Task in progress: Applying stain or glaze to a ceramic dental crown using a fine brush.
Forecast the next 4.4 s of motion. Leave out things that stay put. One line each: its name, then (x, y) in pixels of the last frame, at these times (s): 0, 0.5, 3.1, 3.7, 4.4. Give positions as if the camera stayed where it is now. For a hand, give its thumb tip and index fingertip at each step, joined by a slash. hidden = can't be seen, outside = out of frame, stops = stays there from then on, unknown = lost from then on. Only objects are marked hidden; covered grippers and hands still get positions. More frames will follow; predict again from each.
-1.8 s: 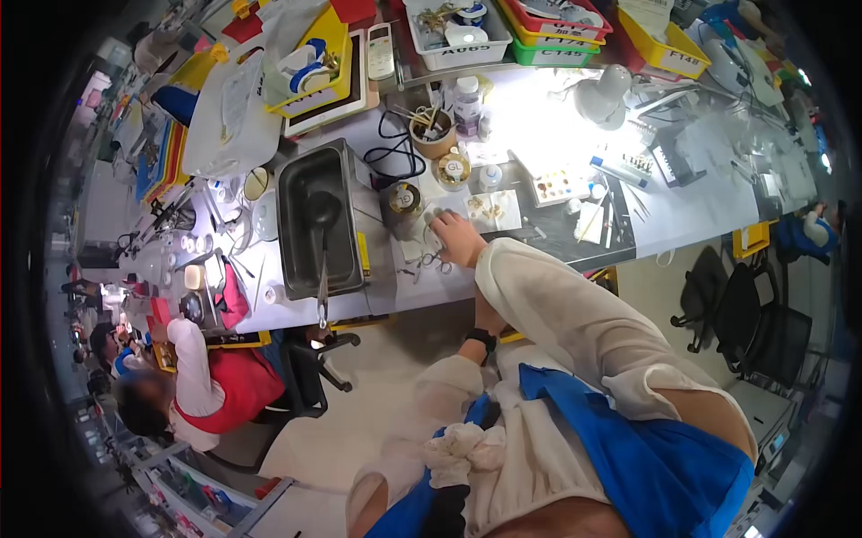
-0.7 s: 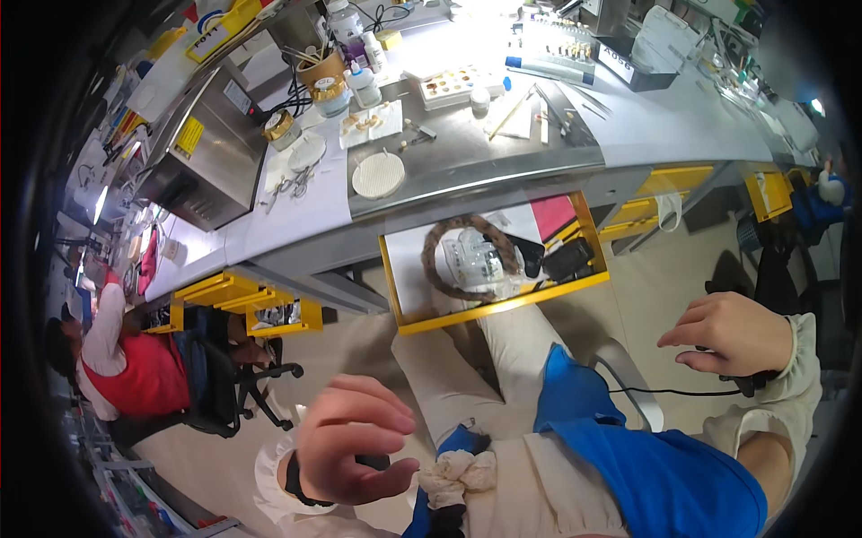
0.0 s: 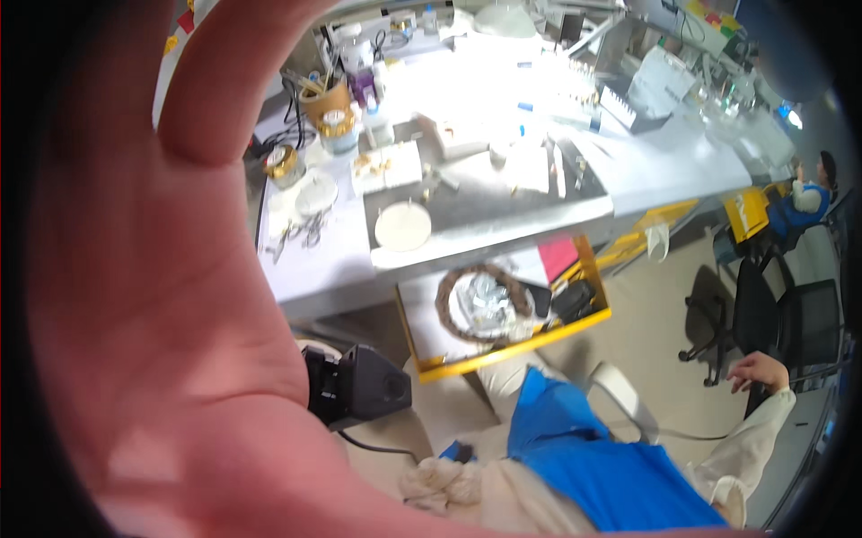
round white honeycomb firing tray: (403, 226) (403, 226) (403, 226) (403, 226) (470, 220)
left hand: (430, 426)/(367, 370) (483, 436)/(462, 403) unknown

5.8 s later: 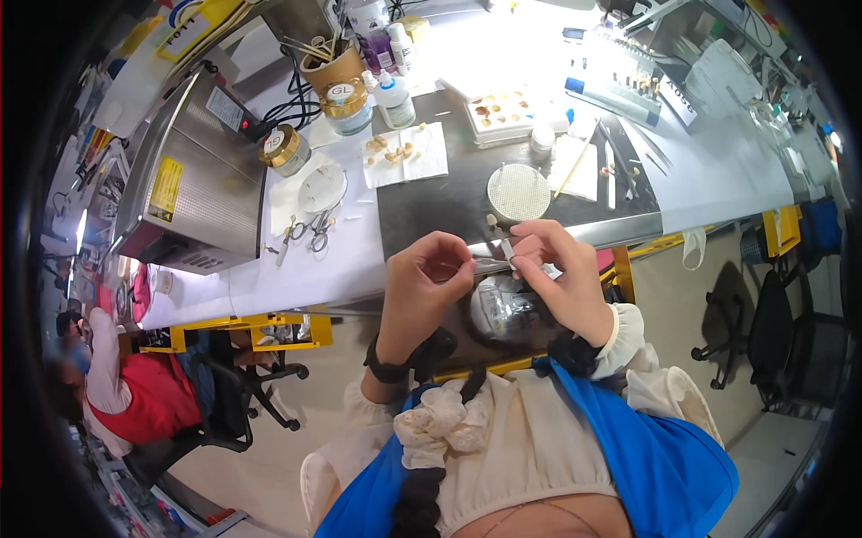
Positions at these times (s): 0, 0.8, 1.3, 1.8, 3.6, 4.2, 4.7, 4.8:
tooth shade tab with grey handle: (501, 238) (430, 202) stops
left hand: (467, 261)/(464, 254) (363, 176)/(362, 175) (416, 136)/(417, 130) (423, 125)/(424, 116) (472, 172)/(464, 172) (507, 125)/(508, 112) (654, 273)/(661, 265) (690, 331)/(702, 312)
right hand: (520, 262)/(517, 229) (707, 214)/(710, 218) (812, 107)/(803, 102) (796, 101)/(793, 97) (627, 111)/(611, 106) (536, 283)/(516, 243) (670, 174)/(669, 156) (711, 161)/(725, 148)

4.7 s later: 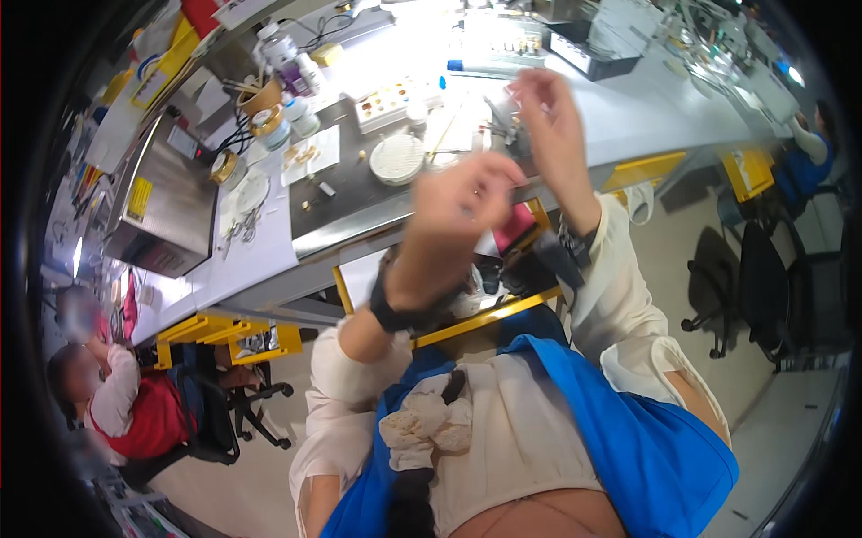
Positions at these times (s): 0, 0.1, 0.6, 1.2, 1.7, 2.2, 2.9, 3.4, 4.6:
left hand: (506, 189)/(515, 181) (592, 253)/(597, 226) (664, 257)/(669, 247) (630, 306)/(633, 283) (605, 300)/(614, 271) (672, 301)/(661, 287) (624, 356)/(643, 339) (652, 315)/(643, 325) (603, 267)/(591, 223)
right hand: (512, 98)/(515, 85) (569, 75)/(581, 58) (636, 96)/(641, 81) (604, 87)/(607, 79) (579, 38)/(575, 31) (456, 145)/(447, 133) (672, 191)/(669, 192) (588, 260)/(588, 259) (684, 156)/(686, 149)

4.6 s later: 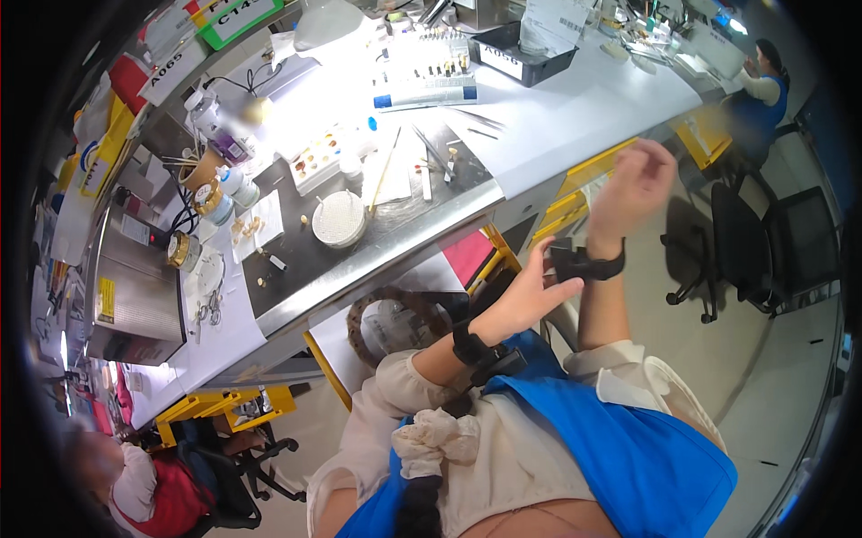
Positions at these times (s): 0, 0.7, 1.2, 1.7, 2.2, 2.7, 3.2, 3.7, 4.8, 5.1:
left hand: (570, 284)/(550, 239) (477, 291)/(483, 276) unknown
right hand: (637, 152)/(638, 144) (464, 207)/(458, 202) (361, 478)/(345, 475) (334, 457)/(332, 454) (340, 456)/(351, 454) (351, 454)/(359, 450) (369, 482)/(374, 477) (346, 483)/(354, 482) (477, 159)/(473, 156) (479, 256)/(471, 253)

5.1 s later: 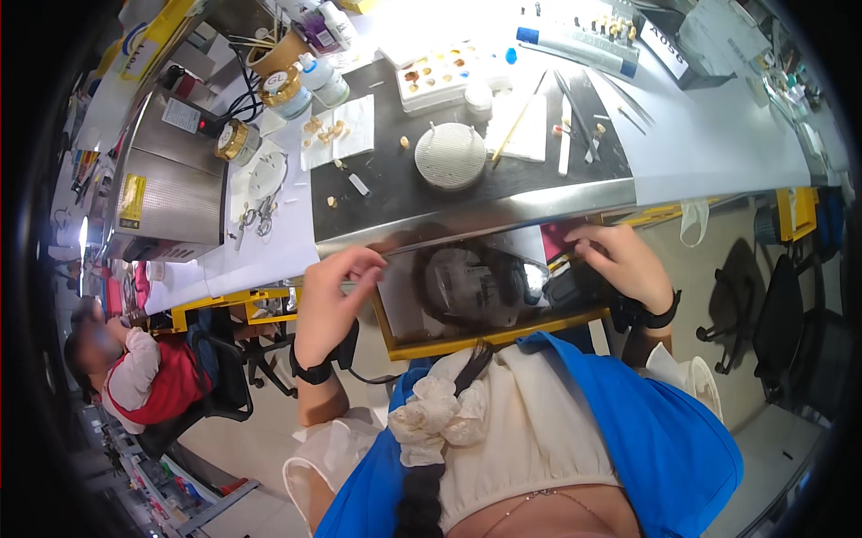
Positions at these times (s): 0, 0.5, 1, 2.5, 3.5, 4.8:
small ceramic dental crown: (405, 143) (405, 143) (405, 143) (405, 143) (405, 143) (507, 211)
steel ring-handled forceps: (260, 214) (260, 214) (262, 213) (231, 202) (568, 258) (639, 131)
left hand: (378, 277)/(379, 270) (341, 274)/(344, 268) (272, 219)/(255, 206) (219, 208)/(200, 220) (518, 261)/(523, 256) (498, 194)/(516, 211)
right hand: (584, 248)/(576, 240) (576, 274)/(569, 264) (559, 270)/(550, 253) (567, 276)/(562, 256) (529, 278)/(533, 242) (667, 45)/(653, 43)

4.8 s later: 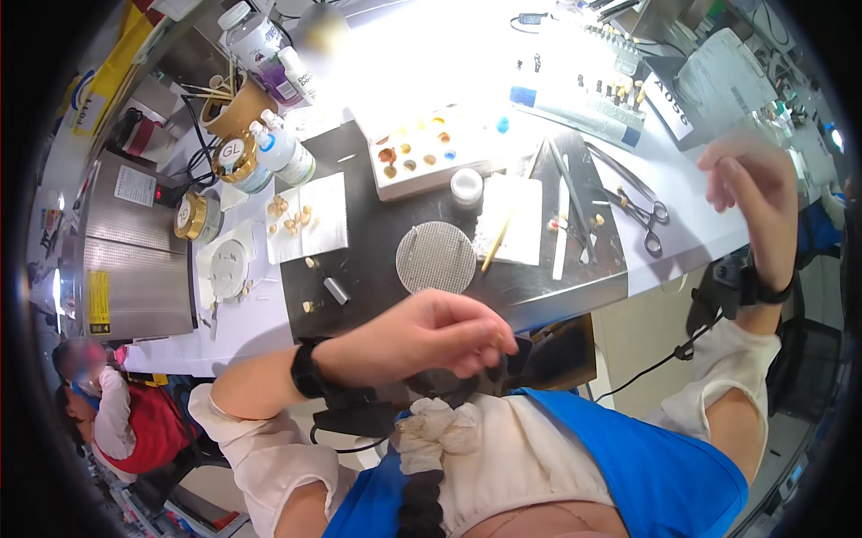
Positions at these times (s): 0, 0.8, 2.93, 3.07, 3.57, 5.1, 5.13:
small ceramic dental crown: (502, 350) (529, 278) (461, 246) (459, 246) (477, 259) (471, 242) (471, 242)
fine wooden-handled brush: (505, 226) (603, 128) (541, 143) (541, 141) (548, 139) (544, 200) (541, 195)
left hand: (493, 333)/(511, 344) (514, 269)/(537, 279) (460, 254)/(464, 235) (460, 255)/(463, 234) (472, 267)/(475, 248) (463, 243)/(471, 231) (463, 243)/(470, 231)
right hand: (703, 157)/(687, 151) (596, 148)/(600, 143) (542, 155)/(530, 160) (549, 151)/(536, 156) (565, 142)/(553, 150) (590, 200)/(584, 205) (593, 195)/(585, 200)

